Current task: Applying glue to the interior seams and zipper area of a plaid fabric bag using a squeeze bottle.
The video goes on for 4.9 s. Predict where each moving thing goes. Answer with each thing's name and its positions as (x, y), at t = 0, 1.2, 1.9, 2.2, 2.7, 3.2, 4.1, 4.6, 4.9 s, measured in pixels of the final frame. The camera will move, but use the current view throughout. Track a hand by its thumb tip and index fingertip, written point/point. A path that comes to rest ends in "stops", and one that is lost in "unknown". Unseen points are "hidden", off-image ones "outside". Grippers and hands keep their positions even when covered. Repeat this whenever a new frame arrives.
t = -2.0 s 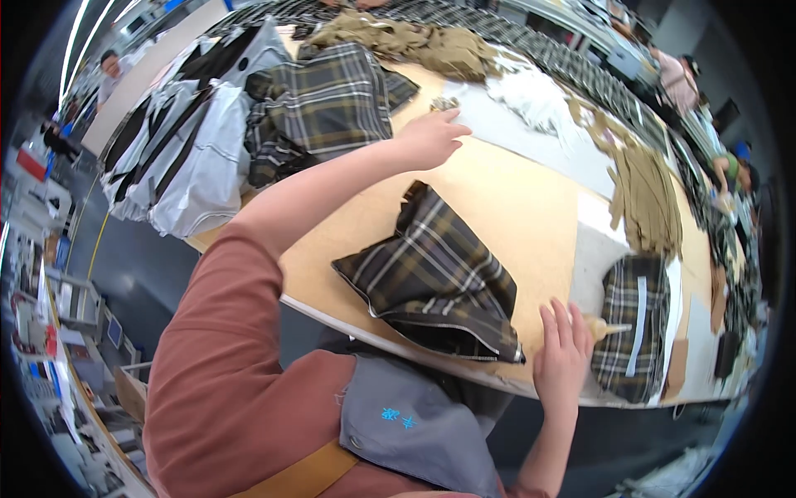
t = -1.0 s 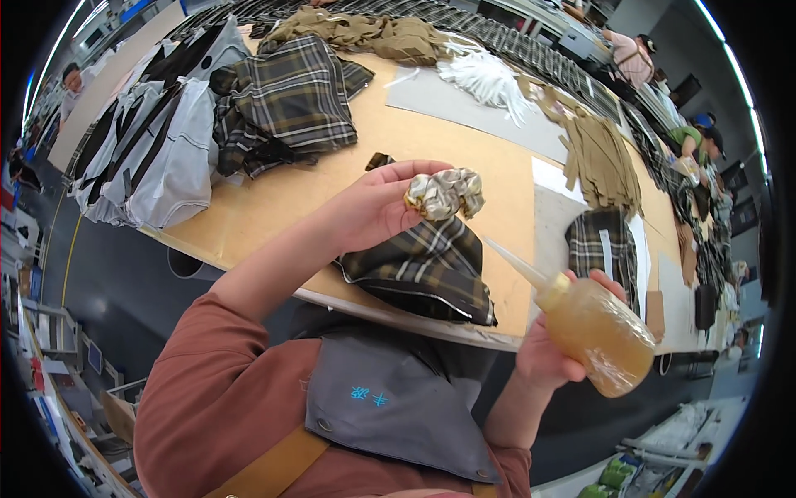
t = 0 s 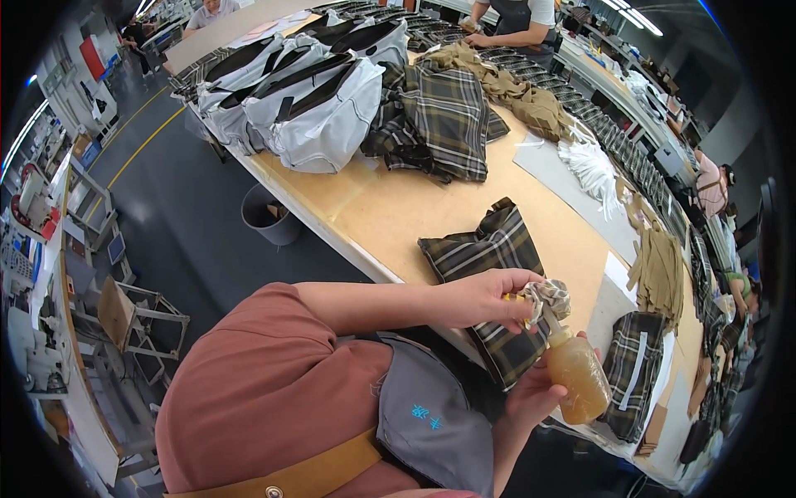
plaid zippered fabric bag: (488, 255) (488, 255) (488, 255) (488, 255) (488, 255) (517, 286) (518, 275) (520, 274) (521, 282)
squeeze bottle of amber glue: (576, 375) (604, 374) (595, 390) (590, 406) (576, 375) (577, 372) (579, 357) (584, 364) (590, 356)
crumpled glue-stained rag: (544, 301) (546, 156) hidden hidden hidden hidden hidden hidden (546, 171)
left hand: (535, 308)/(550, 295) (548, 169)/(547, 146) (492, 349)/(490, 341) (459, 356)/(473, 348) (473, 351)/(496, 346) (487, 358)/(512, 342) (497, 343)/(521, 325) (521, 331)/(528, 326) (522, 345)/(530, 334)
right hand: (566, 395)/(594, 351) (608, 392)/(605, 361) (600, 412)/(598, 374) (595, 428)/(592, 388) (584, 395)/(573, 360) (585, 391)/(575, 356) (588, 372)/(576, 342) (589, 382)/(582, 347) (597, 378)/(586, 331)

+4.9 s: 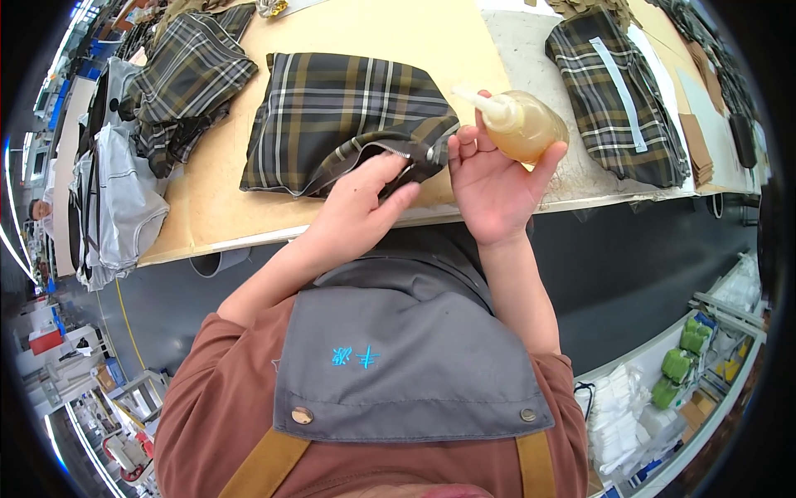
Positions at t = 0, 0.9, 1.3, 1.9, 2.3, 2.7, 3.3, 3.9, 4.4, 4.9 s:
squeeze bottle of amber glue: (524, 127) (561, 150) (591, 236) (579, 220) (574, 219) (574, 219) (554, 224) (562, 210) (553, 217) (548, 222)
left hand: (410, 189)/(412, 165) (392, 138)/(431, 137) (382, 139)/(426, 136) (402, 154)/(437, 150) (405, 155)/(437, 150) (409, 155)/(440, 150) (406, 152)/(438, 147) (376, 137)/(423, 132) stops
right hand: (565, 147)/(492, 97) (595, 187)/(547, 112) (585, 308)/(606, 159) (602, 296)/(576, 168) (598, 280)/(567, 170) (602, 268)/(564, 174) (593, 267)/(535, 180) (595, 247)/(552, 167) (588, 254)/(540, 178) (588, 260)/(538, 178)

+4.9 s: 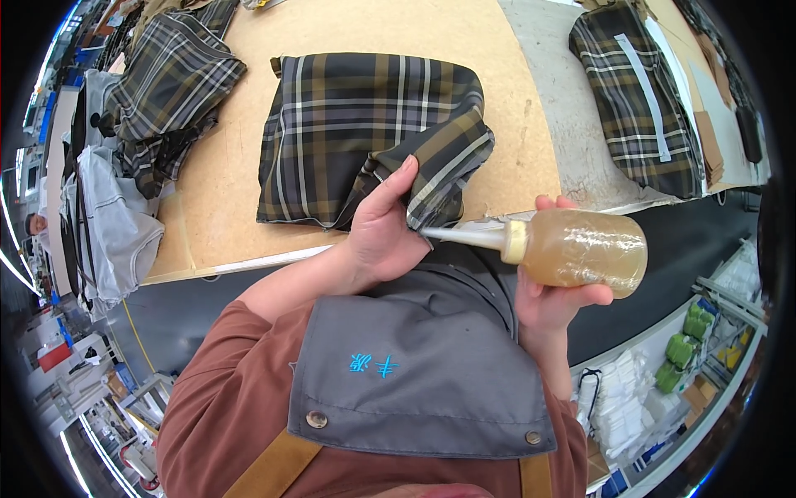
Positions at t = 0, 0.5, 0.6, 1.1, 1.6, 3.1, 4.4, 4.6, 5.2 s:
plaid zippered fabric bag: (369, 134) (367, 138) (366, 137) (366, 137) (332, 126) (366, 128) (402, 139) (395, 137) (387, 130)
squeeze bottle of amber glue: (581, 251) (604, 247) (607, 247) (582, 251) (591, 234) (648, 187) (650, 256) (654, 264) (662, 261)
left hand: (401, 156)/(453, 151) (415, 169)/(464, 160) (419, 168)/(464, 159) (416, 166)/(461, 157) (405, 158)/(455, 151) (462, 186)/(485, 181) (467, 220)/(472, 231) (478, 216)/(474, 233) (487, 222)/(469, 234)
right hand: (620, 299)/(569, 198) (636, 298)/(595, 190) (635, 300)/(598, 189) (627, 302)/(578, 194) (626, 273)/(568, 188) (696, 237)/(629, 132) (680, 325)/(652, 204) (687, 318)/(656, 210) (683, 364)/(660, 196)

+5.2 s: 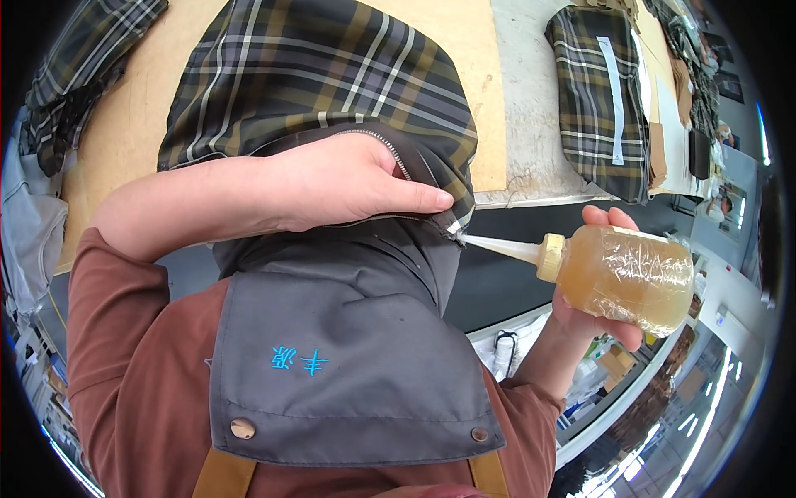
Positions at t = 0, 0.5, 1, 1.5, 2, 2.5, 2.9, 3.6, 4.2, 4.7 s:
plaid zippered fabric bag: (323, 85) (320, 83) (347, 42) (341, 33) (365, 50) (374, 55) (369, 57) (352, 40) (354, 42) (353, 76)
squeeze bottle of amber glue: (622, 276) (626, 265) (667, 286) (626, 335) (645, 341) (629, 334) (634, 306) (624, 327) (604, 348) (688, 293)
left hand: (435, 207)/(407, 215) (436, 203)/(404, 215) (488, 128)/(494, 134) (482, 111)/(495, 129) (463, 127)/(486, 142) (441, 119)/(475, 139) (439, 123)/(470, 136) (486, 100)/(512, 125) (492, 110)/(512, 133) (486, 202)/(495, 198)
right hand: (631, 373)/(632, 216) (641, 341)/(630, 201) (659, 364)/(686, 227) (567, 407)/(677, 282) (578, 403)/(690, 330) (572, 406)/(677, 277) (593, 394)/(672, 253) (576, 399)/(669, 292) (594, 407)/(668, 314) (688, 376)/(699, 231)

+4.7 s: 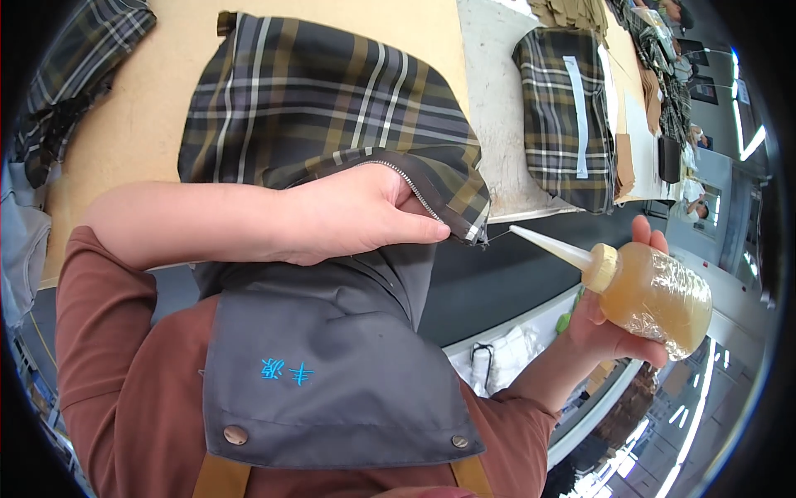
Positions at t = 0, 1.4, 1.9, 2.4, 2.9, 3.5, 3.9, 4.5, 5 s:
plaid zippered fabric bag: (333, 110) (334, 121) (244, 73) (120, 138) (109, 118) (151, 143) (149, 153) (153, 152) (155, 150)
squeeze bottle of amber glue: (650, 296) (626, 291) (668, 279) (643, 257) (620, 243) (512, 184) (461, 153) (412, 157) (431, 161)
left hand: (453, 226)/(461, 221) (447, 237)/(429, 240) (72, 55)/outside (196, 193)/(199, 180) (173, 169)/(171, 159) (272, 197)/(273, 208) (255, 180)/(274, 207) (257, 181)/(271, 206) (261, 175)/(276, 206)
right hand: (656, 370)/(661, 239) (626, 393)/(635, 227) (678, 336)/(676, 230) (659, 304)/(645, 211) (640, 284)/(620, 206) (573, 229)/(491, 123) (530, 222)/(434, 85) (502, 266)/(380, 93) (517, 264)/(412, 91)

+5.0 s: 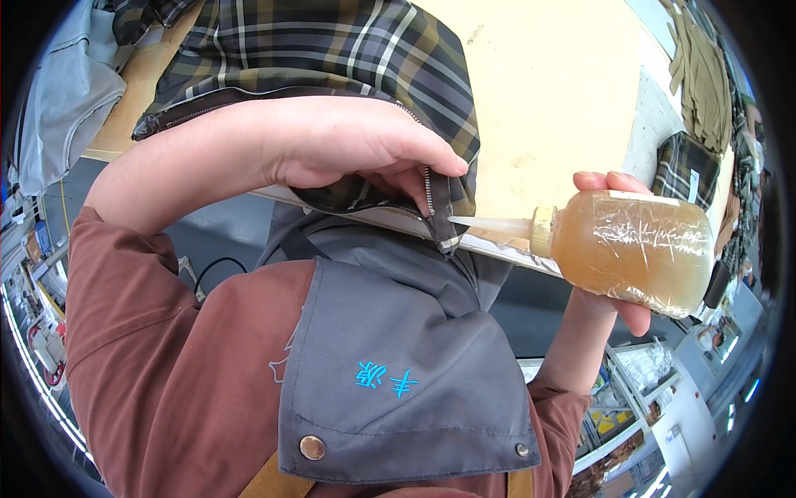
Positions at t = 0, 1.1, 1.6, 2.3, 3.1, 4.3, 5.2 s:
plaid zippered fabric bag: (330, 62) (353, 66) (356, 66) (354, 57) (353, 57) (352, 65) (357, 67)
squeeze bottle of amber glue: (628, 249) (629, 269) (626, 263) (654, 307) (611, 316) (645, 280) (631, 251)
left hand: (467, 164)/(449, 196) (476, 157)/(484, 189) (477, 156)/(482, 191) (477, 139)/(482, 166) (478, 139)/(483, 166) (480, 159)/(475, 191) (485, 160)/(474, 195)
right hand: (639, 354)/(643, 186) (636, 339)/(629, 212) (638, 327)/(626, 206) (648, 369)/(671, 252) (571, 423)/(637, 251) (630, 376)/(656, 226) (653, 306)/(630, 200)

